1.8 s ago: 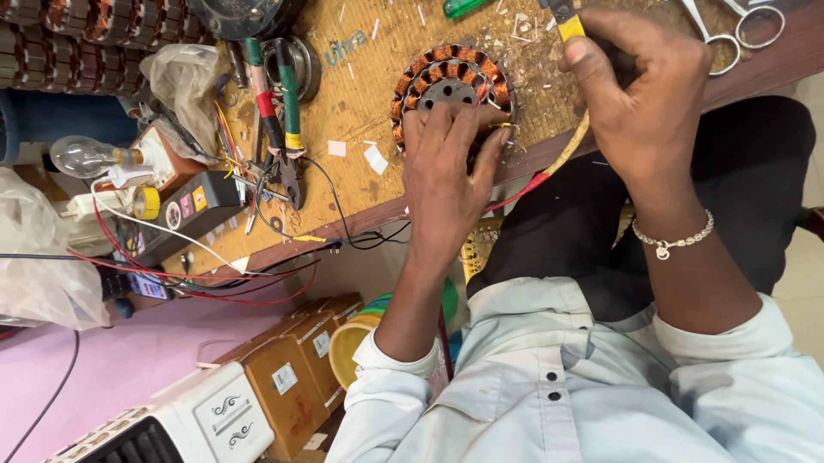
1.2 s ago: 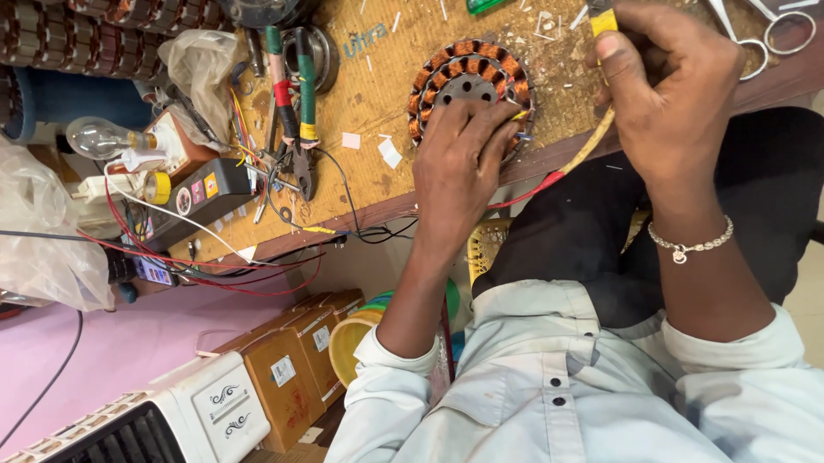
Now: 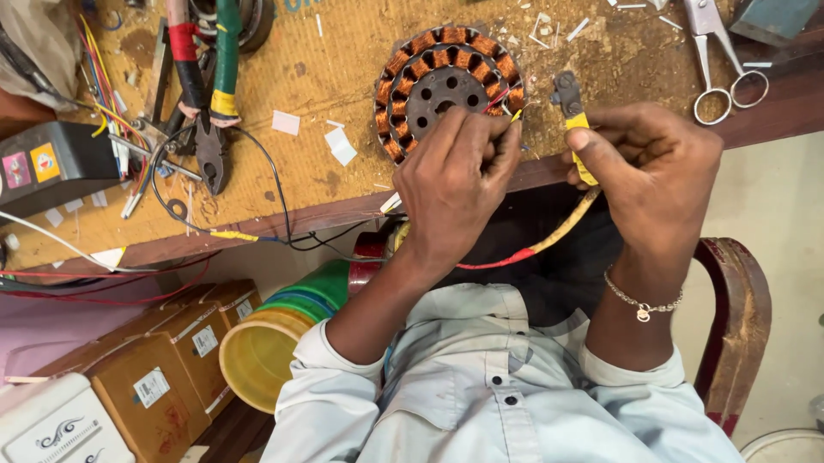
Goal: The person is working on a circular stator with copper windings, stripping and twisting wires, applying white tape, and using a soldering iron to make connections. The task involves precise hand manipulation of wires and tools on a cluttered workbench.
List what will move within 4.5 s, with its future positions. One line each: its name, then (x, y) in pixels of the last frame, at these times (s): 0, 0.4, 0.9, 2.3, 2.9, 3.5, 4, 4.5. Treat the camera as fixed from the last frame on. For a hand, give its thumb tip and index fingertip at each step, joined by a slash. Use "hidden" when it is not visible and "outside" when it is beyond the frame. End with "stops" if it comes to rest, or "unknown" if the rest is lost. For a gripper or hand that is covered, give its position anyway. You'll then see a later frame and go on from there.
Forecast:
yellow-handled soldering tool: (577, 122) (565, 124) (565, 125) (559, 128) stops
right hand: (580, 131)/(586, 119) (569, 132)/(576, 126) (567, 133)/(577, 127) (559, 137)/(571, 129) stops

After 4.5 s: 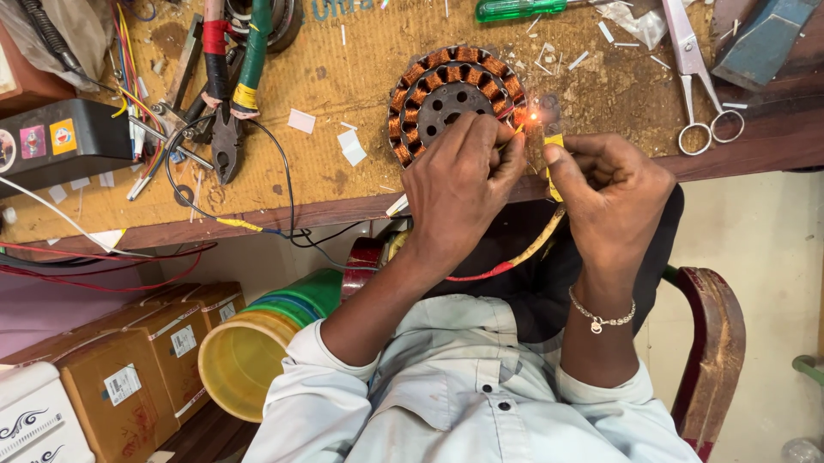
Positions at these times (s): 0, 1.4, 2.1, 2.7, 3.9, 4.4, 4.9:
yellow-handled soldering tool: (554, 140) (575, 135) (575, 178) (553, 172) stops
left hand: (519, 140)/(499, 145) (513, 182)/(517, 150) (520, 163)/(506, 167) stops
right hand: (554, 149)/(565, 143) (572, 141)/(586, 135) (574, 183)/(581, 175) (550, 179)/(556, 172) (547, 175)/(552, 172) stops

